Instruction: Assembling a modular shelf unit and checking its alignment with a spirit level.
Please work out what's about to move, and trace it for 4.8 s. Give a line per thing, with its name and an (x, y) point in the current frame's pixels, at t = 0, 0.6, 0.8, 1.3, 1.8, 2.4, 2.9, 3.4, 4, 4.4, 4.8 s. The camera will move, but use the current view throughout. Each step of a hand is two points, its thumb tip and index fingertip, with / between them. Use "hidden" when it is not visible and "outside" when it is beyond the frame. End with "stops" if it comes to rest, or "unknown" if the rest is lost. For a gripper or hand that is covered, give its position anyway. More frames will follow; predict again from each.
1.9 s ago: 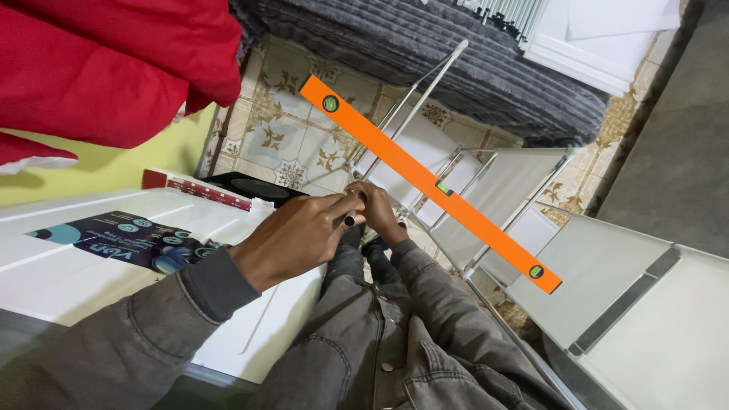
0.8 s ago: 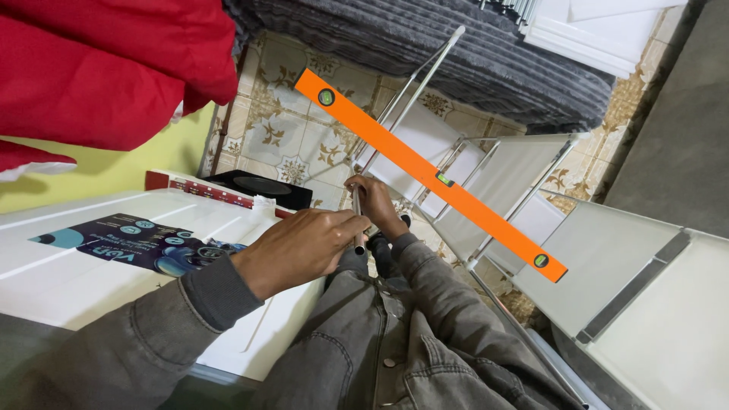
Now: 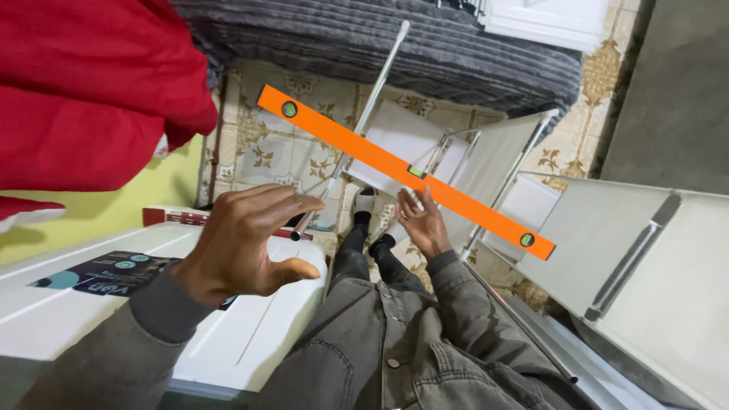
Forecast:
orange spirit level: (411, 174) (404, 161) (417, 169) (441, 231) (420, 315) (377, 316) (373, 332) (417, 339) (417, 344) (417, 353) (419, 359)
left hand: (327, 279)/(316, 202) (258, 204)/(300, 205) (257, 184)/(288, 203) (239, 210)/(274, 195) (196, 218)/(254, 224) (156, 246)/(216, 229) (159, 261)/(213, 236) (212, 269)/(255, 239) (215, 285)/(251, 249) (210, 291)/(251, 255) (184, 294)/(228, 238)
right hand: (426, 194)/(413, 193) (435, 173)/(419, 163) (456, 194)/(437, 172) (494, 262)/(478, 221) (473, 323)/(470, 290) (437, 369)/(441, 344) (446, 385)/(438, 358) (445, 363)/(455, 339) (448, 366)/(457, 341) (447, 366)/(458, 343) (451, 363)/(462, 343)

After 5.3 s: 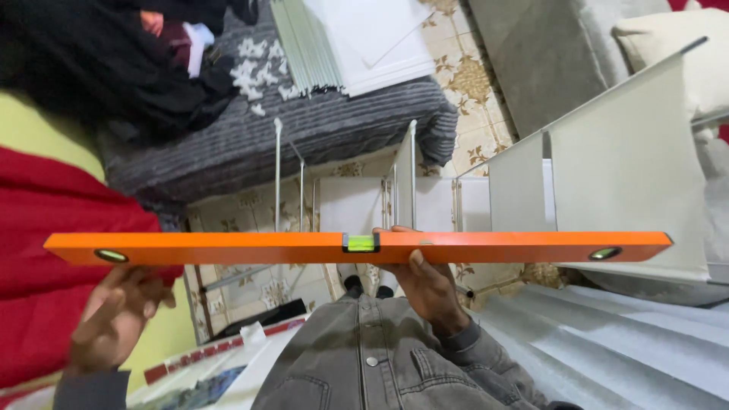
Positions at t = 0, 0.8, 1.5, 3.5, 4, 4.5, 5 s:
orange spirit level: (361, 246) (361, 209) (370, 240) (253, 156) (281, 172) (306, 186) (277, 172)
silver metal rod: (233, 277) (233, 277) (233, 277) (236, 244) (240, 248) (245, 252) (250, 257)
left hand: (123, 299)/(150, 258) (158, 188)/(173, 187) (135, 200)/(152, 193) (151, 157)/(164, 160) unknown
right hand: (414, 255)/(394, 231) (411, 211)/(381, 208) (405, 249)/(388, 238) (240, 264)/(240, 269) unknown

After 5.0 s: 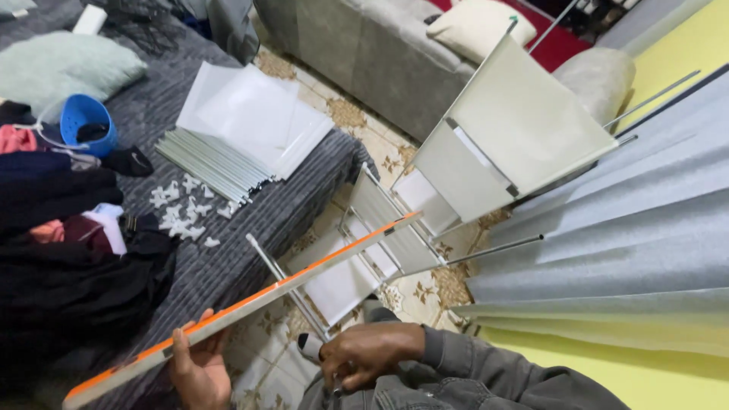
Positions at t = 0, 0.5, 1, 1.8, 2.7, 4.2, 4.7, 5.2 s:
orange spirit level: (285, 286) (304, 298) (301, 276) (340, 261) (312, 265) (184, 248) (21, 275) (64, 285)
silver metal rod: (333, 370) (337, 395) (350, 380) stops
left hand: (177, 333)/(194, 323) (179, 348)/(200, 336) (173, 300)/(198, 297) (196, 303)/(218, 293) (167, 318)/(198, 309) (177, 348)/(161, 352) (155, 310)/(133, 320) (166, 317)/(164, 315)
right hand: (349, 389)/(336, 386) (349, 379)/(332, 363) (318, 341)/(321, 309) (363, 358)/(363, 339) outside/(329, 362) (171, 276)/(188, 267) (183, 296)/(196, 291) (210, 286)/(219, 290)

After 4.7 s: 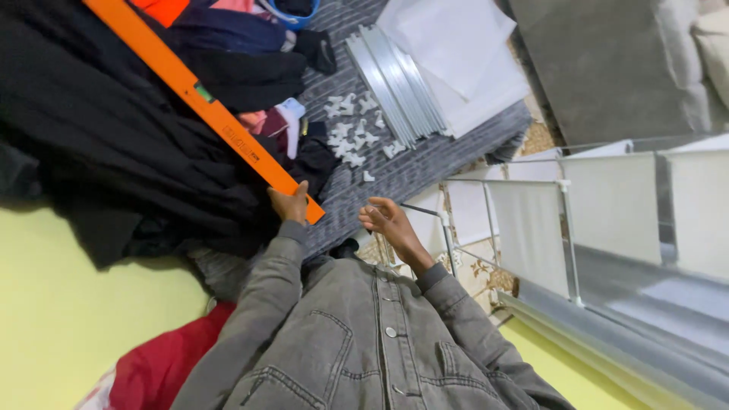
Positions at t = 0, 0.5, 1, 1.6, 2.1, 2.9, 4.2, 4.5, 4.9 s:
orange spirit level: (198, 97) (227, 119) (240, 126) (261, 140) (246, 119) (276, 116) stops
silver metal rod: hidden hidden hidden hidden hidden hidden (454, 173) (451, 201) (445, 200)
left hand: (304, 184)/(280, 183) (303, 189)/(298, 184) (305, 189)/(304, 195) (309, 189)/(308, 191) (307, 162)/(309, 165) (341, 158)/(345, 161) (429, 203)/(430, 209) (438, 226)/(435, 234) (457, 235)/(453, 241)
right hand: (371, 210)/(370, 201) (402, 214)/(394, 212) (399, 222)/(392, 221) (397, 224)/(390, 223) (398, 222)/(390, 223) (421, 160)/(417, 159) (454, 199)/(448, 188) (464, 260)/(454, 239) (473, 302)/(462, 289)

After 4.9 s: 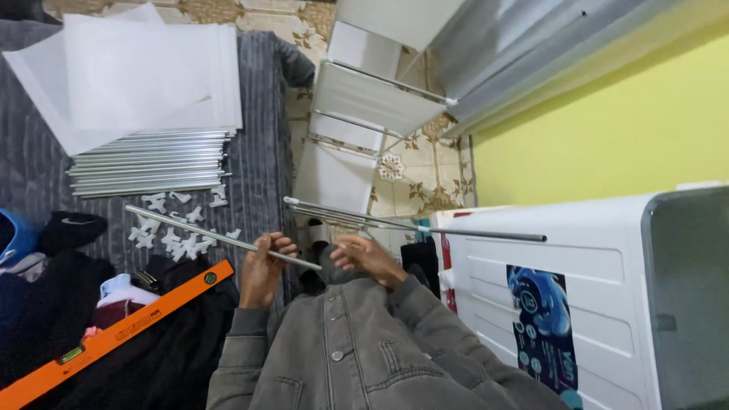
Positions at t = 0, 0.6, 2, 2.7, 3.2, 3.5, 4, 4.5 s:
silver metal rod: (222, 238) (255, 230) (280, 225) (309, 227) (321, 225) (318, 220) (341, 208) (341, 208)
left hand: (265, 238)/(280, 236) (261, 224)/(278, 236) (314, 220)/(313, 218) (318, 231)/(320, 222) (323, 231)/(328, 227) (317, 237)/(321, 235) (286, 261)/(280, 258) (223, 330)/(228, 327)
right hand: (345, 244)/(338, 241) (400, 220)/(391, 219) (351, 220)/(343, 224) (349, 220)/(341, 225) (351, 219)/(344, 225) (348, 221)/(337, 228) (337, 238)/(323, 246) (278, 265)/(273, 274)

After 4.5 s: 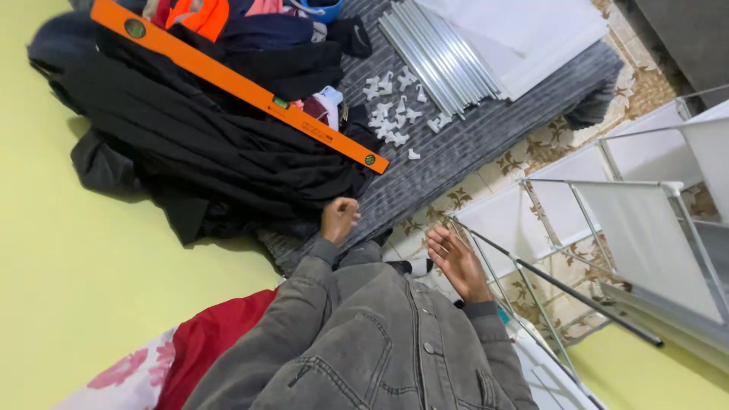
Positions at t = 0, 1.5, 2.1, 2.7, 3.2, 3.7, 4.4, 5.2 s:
orange spirit level: (277, 107) (320, 121) (397, 144) outside outside outside outside outside
left hand: (353, 200)/(354, 202) (374, 183)/(377, 179) (394, 217)/(409, 203) (532, 219)/(552, 221) (556, 210)/(570, 219) (569, 232)/(588, 223) (592, 277)/(599, 269) (550, 244)/(566, 231)
right hand: (454, 233)/(437, 229) (399, 196)/(388, 191) (454, 256)/(462, 226) outside outside outside outside outside

